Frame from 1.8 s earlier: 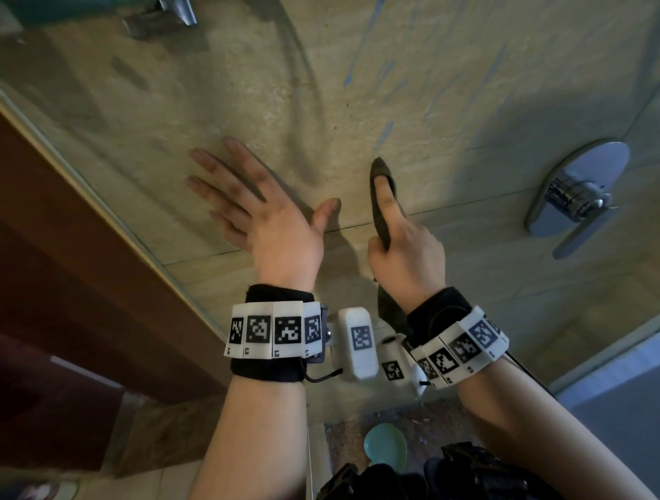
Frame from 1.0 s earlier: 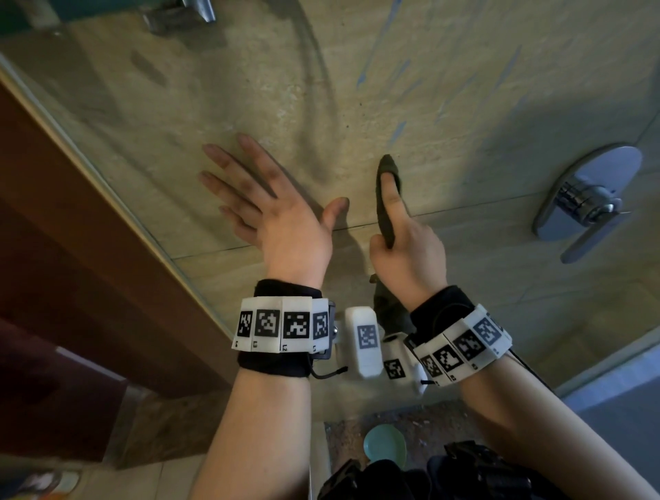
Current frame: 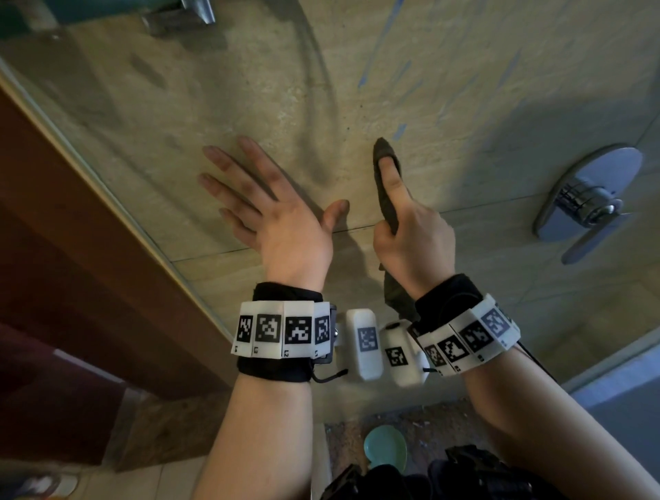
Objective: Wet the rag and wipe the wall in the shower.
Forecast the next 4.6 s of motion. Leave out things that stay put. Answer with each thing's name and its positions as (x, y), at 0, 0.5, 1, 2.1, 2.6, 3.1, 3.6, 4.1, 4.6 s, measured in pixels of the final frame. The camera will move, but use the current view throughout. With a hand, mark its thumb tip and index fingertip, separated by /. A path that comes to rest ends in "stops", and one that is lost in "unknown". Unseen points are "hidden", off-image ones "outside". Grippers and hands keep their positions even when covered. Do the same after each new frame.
dark olive rag: (389, 213) (385, 223) (397, 211) (382, 206) (400, 216) (366, 204) (367, 215) (383, 198) (367, 173)
left hand: (351, 197)/(239, 150) (352, 197)/(239, 151) (353, 200)/(242, 154) (351, 197)/(239, 150) (346, 182)/(246, 135) (331, 172)/(207, 66) (330, 182)/(209, 70) stops
right hand: (387, 225)/(387, 151) (382, 237)/(389, 160) (393, 223)/(405, 146) (380, 218)/(383, 143) (394, 228)/(422, 153) (369, 221)/(352, 145) (364, 227)/(358, 150) (379, 214)/(384, 133) (369, 191)/(356, 104)

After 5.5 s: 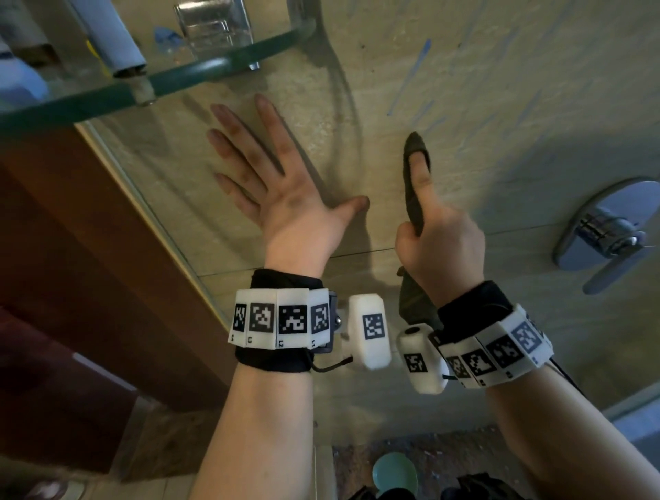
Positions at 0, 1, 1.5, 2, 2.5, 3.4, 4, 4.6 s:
dark olive rag: (415, 213) (417, 224) (426, 194) (416, 185) (406, 217) (391, 192) (390, 185) (389, 193)
left hand: (370, 196)/(251, 104) (375, 192)/(252, 106) (374, 192)/(251, 106) (375, 193)/(255, 108) (374, 194)/(254, 108) (357, 155)/(227, 92) stops
right hand: (412, 230)/(419, 153) (412, 238)/(424, 158) (422, 207)/(441, 119) (412, 199)/(426, 112) (401, 234)/(413, 155) (397, 206)/(382, 119) (392, 200)/(382, 113) (387, 211)/(380, 127)

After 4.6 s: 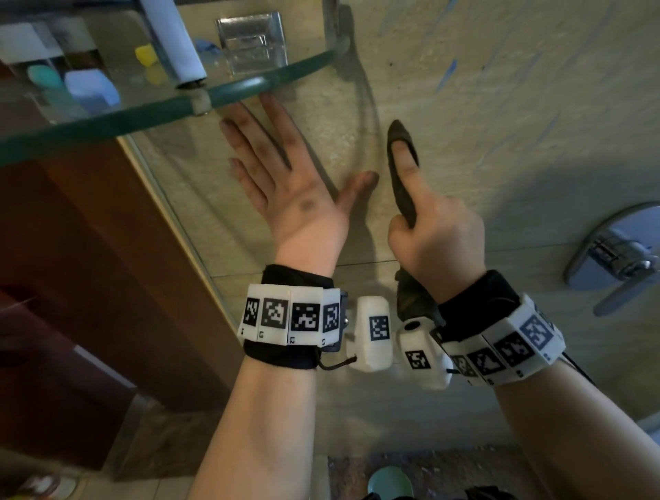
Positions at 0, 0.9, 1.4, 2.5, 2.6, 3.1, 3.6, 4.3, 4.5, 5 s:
dark olive rag: (405, 205) (423, 180) (409, 183) (430, 177) (420, 186) (420, 173) (414, 232) (433, 264) (428, 248) (461, 226)
left hand: (375, 168)/(257, 103) (375, 166)/(250, 110) (375, 167)/(252, 109) (375, 167)/(254, 109) (376, 166)/(253, 108) (376, 167)/(253, 108) (371, 174)/(264, 115) (414, 191)/(309, 144) (401, 175)/(309, 145) (405, 163)/(309, 144)
right hand: (403, 223)/(400, 141) (418, 193)/(428, 94) (404, 198)/(401, 102) (421, 193)/(471, 90) (411, 201)/(448, 103) (416, 186)/(465, 84) (410, 255)/(452, 182) (427, 273)/(447, 205) (426, 260)/(430, 194) (460, 245)/(482, 170)

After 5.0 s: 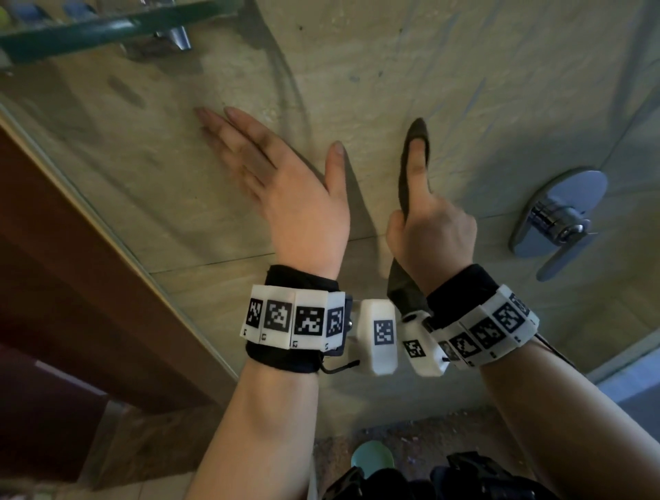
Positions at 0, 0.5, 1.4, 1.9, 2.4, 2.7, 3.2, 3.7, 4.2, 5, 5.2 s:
dark olive rag: (403, 201) (405, 206) (379, 210) (383, 215) (398, 199) (394, 177) (388, 188) (388, 190) (382, 189) (358, 179) (373, 150)
left hand: (335, 138)/(231, 122) (360, 128)/(248, 94) (353, 156)/(246, 91) (346, 146)/(231, 80) (350, 154)/(232, 85) (351, 158)/(232, 84) (352, 157)/(233, 84) (353, 158)/(231, 83) (354, 158)/(232, 83) (344, 162)/(234, 83) (352, 160)/(235, 85)
right hand: (403, 221)/(419, 143) (406, 221)/(412, 144) (379, 227)/(374, 152) (378, 229)/(392, 148) (395, 213)/(423, 127) (395, 193)/(401, 105) (385, 207)/(392, 126) (380, 211)/(402, 132) (371, 213)/(391, 136) (360, 198)/(336, 114) (370, 164)/(369, 52)

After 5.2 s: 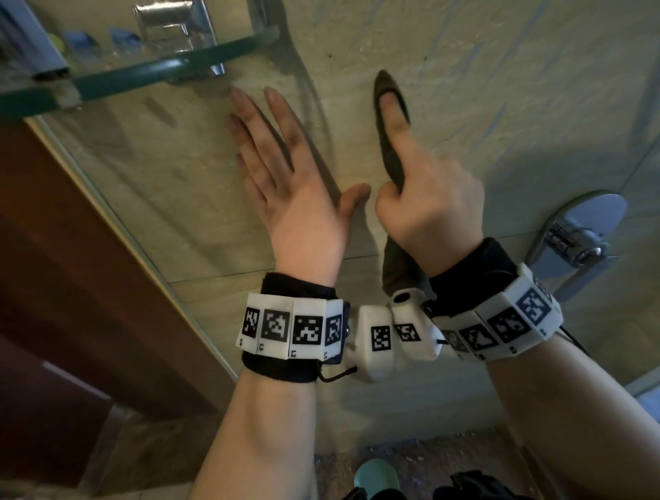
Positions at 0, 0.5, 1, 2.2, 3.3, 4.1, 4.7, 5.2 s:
dark olive rag: (394, 171) (403, 187) (406, 191) (419, 186) (444, 157) (422, 148) (391, 136) (386, 132)
left hand: (371, 179)/(263, 107) (374, 180)/(262, 107) (373, 181)/(263, 105) (372, 180)/(261, 105) (373, 182)/(264, 105) (302, 98)/(223, 83) (325, 119)/(172, 93) (325, 121)/(176, 97)
right hand: (391, 185)/(393, 79) (398, 203)/(401, 116) (401, 204)/(419, 118) (410, 200)/(441, 118) (439, 174)/(466, 74) (402, 161)/(398, 48) (383, 144)/(355, 35) (380, 144)/(349, 32)

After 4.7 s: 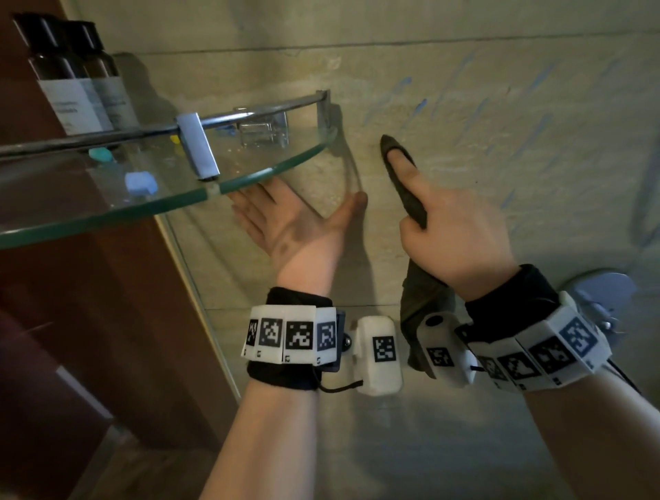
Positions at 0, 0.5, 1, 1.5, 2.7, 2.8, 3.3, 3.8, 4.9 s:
dark olive rag: (415, 209) (411, 207) (400, 209) (419, 203) (394, 192) (386, 200) (389, 196) (405, 185) (412, 159)
right hand: (408, 214)/(392, 134) (405, 214)/(387, 133) (396, 218)/(370, 136) (411, 213)/(399, 129) (392, 198)/(367, 111) (383, 204)/(356, 120) (386, 203)/(358, 119) (401, 193)/(382, 104) (411, 169)/(410, 68)

